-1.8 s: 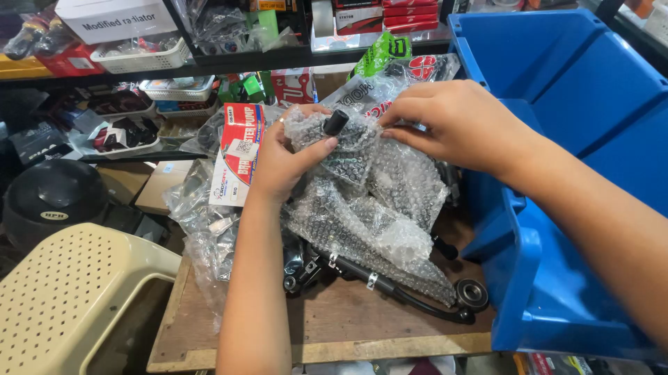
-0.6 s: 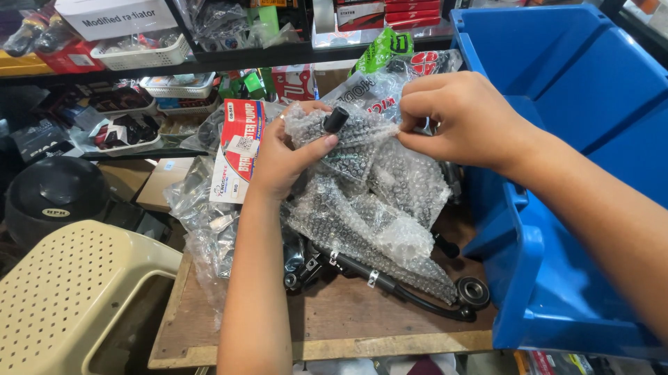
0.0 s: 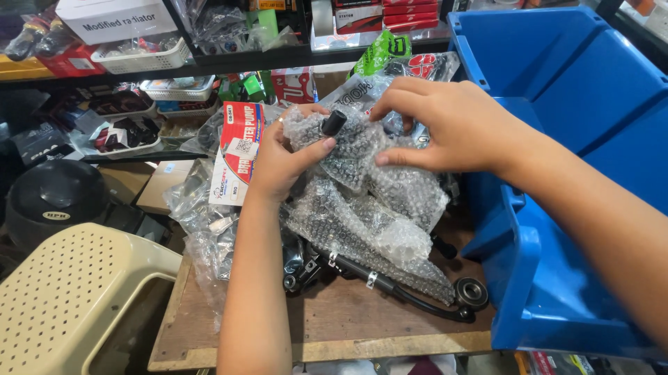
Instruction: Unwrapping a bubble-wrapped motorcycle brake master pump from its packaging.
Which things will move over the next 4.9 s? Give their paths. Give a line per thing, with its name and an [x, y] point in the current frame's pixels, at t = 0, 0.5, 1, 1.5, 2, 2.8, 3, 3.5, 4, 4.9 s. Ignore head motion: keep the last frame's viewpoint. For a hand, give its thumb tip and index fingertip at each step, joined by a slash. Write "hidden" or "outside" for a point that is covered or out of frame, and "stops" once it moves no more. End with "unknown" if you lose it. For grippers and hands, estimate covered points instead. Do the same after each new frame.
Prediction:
right hand: [378, 163]/[379, 118] [394, 141]/[377, 134] [383, 127]/[381, 123] [391, 128]/[391, 124] [389, 130]/[390, 129] [390, 118]/[392, 112] [395, 122]/[384, 111] [404, 118]/[397, 107] [406, 123]/[403, 105] [392, 126]/[395, 108]

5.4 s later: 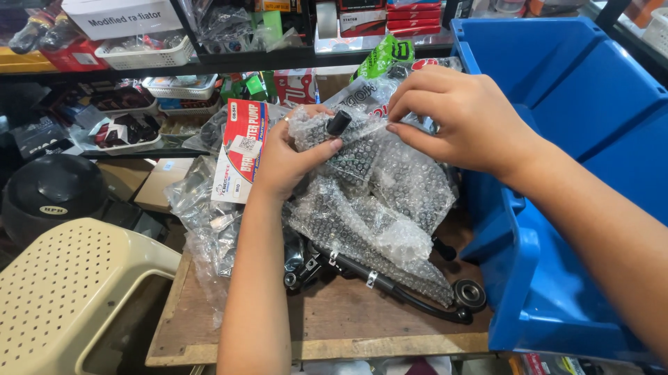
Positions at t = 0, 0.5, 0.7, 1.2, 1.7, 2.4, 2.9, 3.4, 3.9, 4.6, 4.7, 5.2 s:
right hand: [395, 123]/[400, 119] [399, 126]/[407, 122] [402, 128]/[405, 124] [387, 158]/[382, 121] [395, 140]/[397, 131] [405, 143]/[408, 136] [402, 144]/[375, 104] [391, 177]/[371, 148] [389, 154]/[385, 150] [381, 147]/[390, 144] [382, 147]/[387, 142] [390, 145]/[390, 145]

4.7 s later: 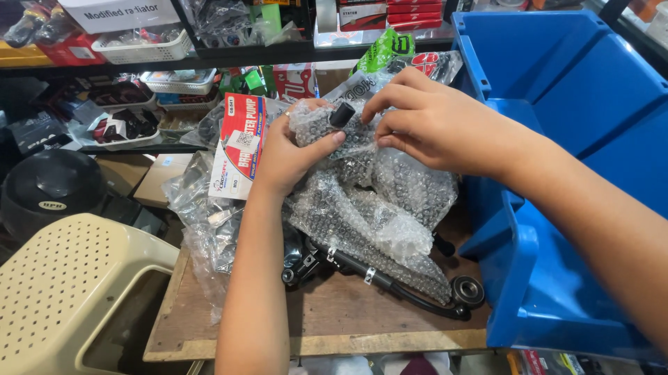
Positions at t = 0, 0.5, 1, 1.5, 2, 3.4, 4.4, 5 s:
bubble-wrapped black brake master pump: [369, 149] [370, 150] [373, 152] [379, 156] [407, 159] [386, 156] [378, 159] [384, 161]
left hand: [337, 142]/[327, 111] [341, 145]/[329, 114] [347, 145]/[334, 114] [275, 85]/[256, 57] [399, 144]/[409, 119] [371, 115]/[365, 126] [368, 117]/[364, 123] [373, 131]/[366, 127]
right hand: [380, 142]/[385, 138] [389, 140]/[388, 140] [392, 147]/[407, 145] [390, 142]/[390, 142] [406, 123]/[403, 137] [399, 119]/[396, 109] [394, 125]/[391, 113] [405, 124]/[402, 123]

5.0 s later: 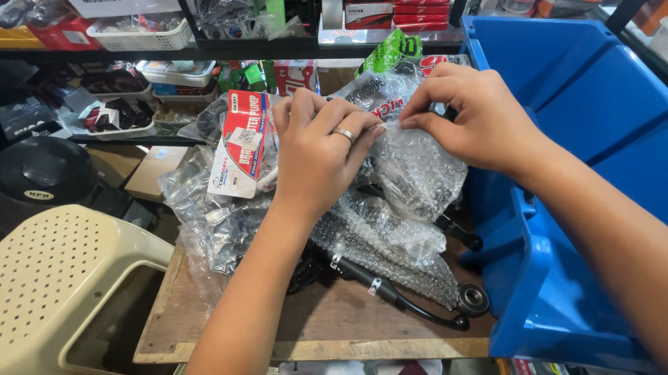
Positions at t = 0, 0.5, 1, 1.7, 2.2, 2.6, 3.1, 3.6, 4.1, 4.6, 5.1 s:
bubble-wrapped black brake master pump: [389, 158] [392, 161] [388, 157] [396, 157] [395, 160] [381, 154] [393, 163] [405, 159] [405, 156] [390, 151] [387, 153]
left hand: [380, 126]/[373, 122] [388, 134]/[385, 128] [369, 119]/[365, 115] [387, 139]/[404, 100] [391, 136]/[395, 106] [362, 121]/[374, 99] [380, 139]/[386, 118] [397, 144]/[400, 114] [391, 135]/[404, 104] [398, 135]/[389, 108] [381, 135]/[387, 125]
right hand: [412, 120]/[410, 120] [416, 130]/[410, 124] [405, 128]/[398, 97] [418, 111]/[413, 100] [416, 118]/[410, 113] [413, 110]/[405, 100] [406, 137]/[407, 119] [408, 127]/[417, 115] [410, 131]/[418, 116] [420, 131]/[413, 119] [411, 131]/[404, 116]

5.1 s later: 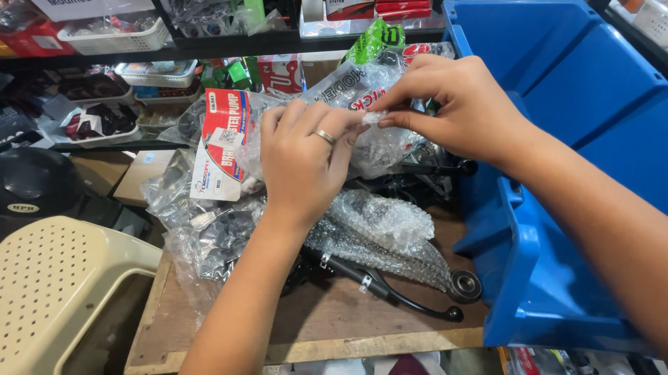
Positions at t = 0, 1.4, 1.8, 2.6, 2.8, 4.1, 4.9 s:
left hand: [355, 129]/[360, 119] [357, 137]/[360, 129] [354, 142]/[368, 126] [365, 129]/[362, 123] [367, 132]/[363, 111] [370, 140]/[360, 132] [389, 143]/[363, 110]
right hand: [386, 123]/[378, 109] [383, 140]/[391, 129] [385, 141]/[390, 133] [380, 137]/[387, 122] [381, 130]/[386, 113] [387, 136]/[395, 128] [391, 145]/[378, 123]

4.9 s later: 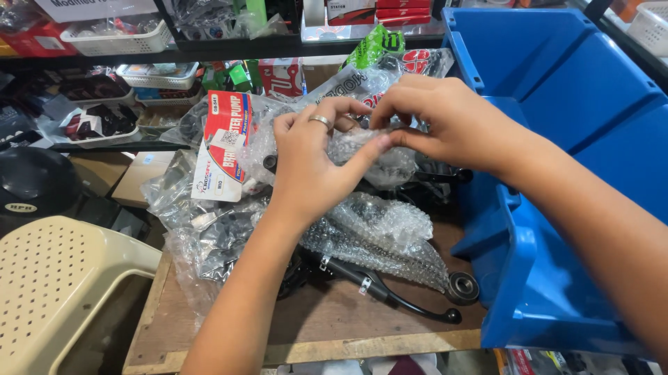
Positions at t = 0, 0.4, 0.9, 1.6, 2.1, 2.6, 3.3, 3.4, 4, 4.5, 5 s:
bubble-wrapped black brake master pump: [371, 159] [369, 160] [366, 161] [368, 164] [366, 160] [359, 150] stops
left hand: [390, 144]/[364, 111] [379, 147]/[371, 139] [366, 136]/[357, 139] [366, 138]/[359, 143] [364, 129]/[354, 147] [356, 118]/[351, 115] stops
right hand: [391, 146]/[379, 125] [385, 146]/[390, 120] [393, 140]/[377, 130] [382, 142]/[404, 132] [378, 134]/[403, 129] [378, 144]/[379, 105] [401, 122]/[378, 106] [394, 129]/[376, 110] [384, 123]/[382, 107] [387, 120]/[394, 113] [390, 125]/[397, 118]

